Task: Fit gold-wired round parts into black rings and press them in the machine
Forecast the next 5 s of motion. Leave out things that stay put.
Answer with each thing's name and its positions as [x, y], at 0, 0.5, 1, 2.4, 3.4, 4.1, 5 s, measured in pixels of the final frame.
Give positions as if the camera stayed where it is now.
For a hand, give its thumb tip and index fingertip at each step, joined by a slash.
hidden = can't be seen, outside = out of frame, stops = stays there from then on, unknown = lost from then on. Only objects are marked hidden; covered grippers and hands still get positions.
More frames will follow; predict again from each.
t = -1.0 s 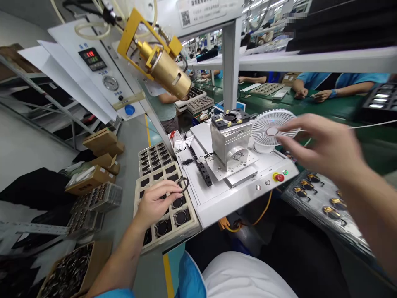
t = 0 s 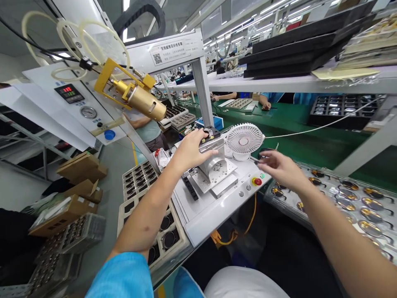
black ring: [263, 161] [263, 191] [256, 211] [236, 233] [232, 246] [238, 249] [228, 234]
gold-wired round part: hidden hidden hidden [247, 217] [222, 212] [237, 216] [228, 234]
left hand: [217, 150]/[210, 138] [205, 207]/[206, 182] [236, 240]/[235, 225] [239, 246]/[235, 222] [238, 261]/[223, 217] [245, 264]/[239, 229] [233, 250]/[222, 225]
right hand: [254, 166]/[256, 156] [258, 196]/[260, 177] [253, 215]/[252, 194] [247, 217]/[246, 220] [231, 200]/[236, 205] [233, 219]/[234, 218] [228, 237]/[235, 229]

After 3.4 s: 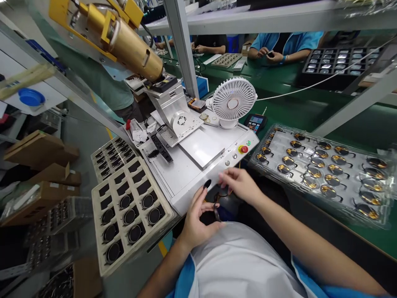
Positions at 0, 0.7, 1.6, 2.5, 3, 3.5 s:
black ring: [217, 213] [223, 215] [213, 205] [213, 204] [217, 205] [200, 196]
gold-wired round part: [207, 184] [222, 186] [213, 205] [213, 204] [217, 205] [200, 196]
left hand: [223, 224]/[208, 189] [229, 225]/[224, 197] [218, 218]/[207, 196] [216, 218]/[205, 196] [221, 217]/[211, 198] [204, 203]/[198, 190]
right hand: [216, 172]/[221, 175] [218, 190]/[220, 188] [214, 207]/[221, 199] [211, 206]/[219, 196] [213, 204]/[224, 206] [218, 147]/[228, 150]

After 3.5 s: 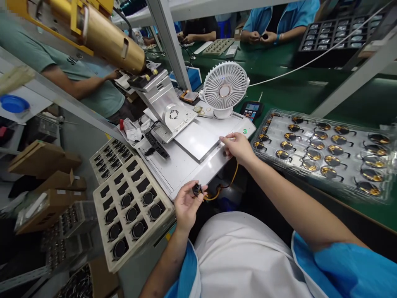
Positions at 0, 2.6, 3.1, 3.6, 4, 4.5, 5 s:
black ring: hidden [166, 83] [166, 83] [166, 83] [165, 76] [237, 112] [242, 147]
black ring: [127, 200] [127, 200] [129, 205] [132, 198] [135, 150] [168, 86] [165, 83]
left hand: [201, 196]/[195, 183] [180, 210]/[180, 205] [138, 201]/[132, 199] [135, 201]/[139, 199] [133, 164]/[138, 163] [185, 99]/[176, 91] [175, 156]/[166, 120]

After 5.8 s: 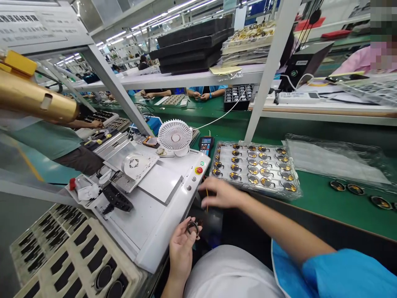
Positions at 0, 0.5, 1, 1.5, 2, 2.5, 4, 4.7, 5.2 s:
black ring: [193, 228] [188, 240] [200, 237] [187, 238] [186, 247] [195, 244] [185, 242] stops
gold-wired round part: hidden hidden [210, 187] [185, 215] [173, 221] [186, 216] [185, 242] stops
left hand: [192, 232]/[188, 219] [188, 243]/[184, 232] [199, 239]/[195, 219] [187, 244]/[185, 219] [193, 256]/[175, 226] [203, 257]/[187, 226] [192, 256]/[176, 237] stops
right hand: [204, 198]/[201, 187] [228, 146]/[230, 143] [212, 185]/[207, 187] [187, 202]/[189, 204] [179, 190]/[187, 190] [183, 218]/[187, 217] [186, 246]/[190, 232] [187, 245]/[189, 232] [181, 244]/[188, 229]

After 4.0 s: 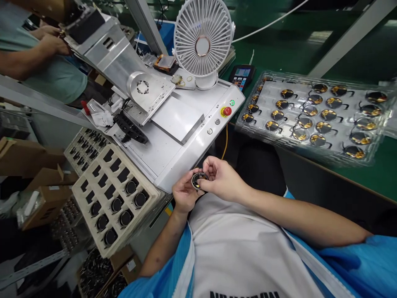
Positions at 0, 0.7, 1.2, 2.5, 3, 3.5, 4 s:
black ring: [199, 180] [199, 181] [198, 181] [189, 179] [191, 179] [192, 179] [266, 131]
gold-wired round part: [199, 180] [199, 181] [198, 181] [189, 179] [191, 179] [192, 179] [266, 131]
left hand: [204, 191]/[189, 174] [204, 192]/[190, 174] [202, 191]/[188, 174] [199, 185]/[177, 167] [199, 185]/[180, 166] [199, 185]/[182, 167] [205, 185]/[192, 168]
right hand: [200, 184]/[205, 173] [201, 183]/[204, 173] [194, 181]/[203, 170] [190, 135]/[203, 138] [189, 184]/[200, 181] [191, 183]/[202, 182] [265, 134]/[269, 137]

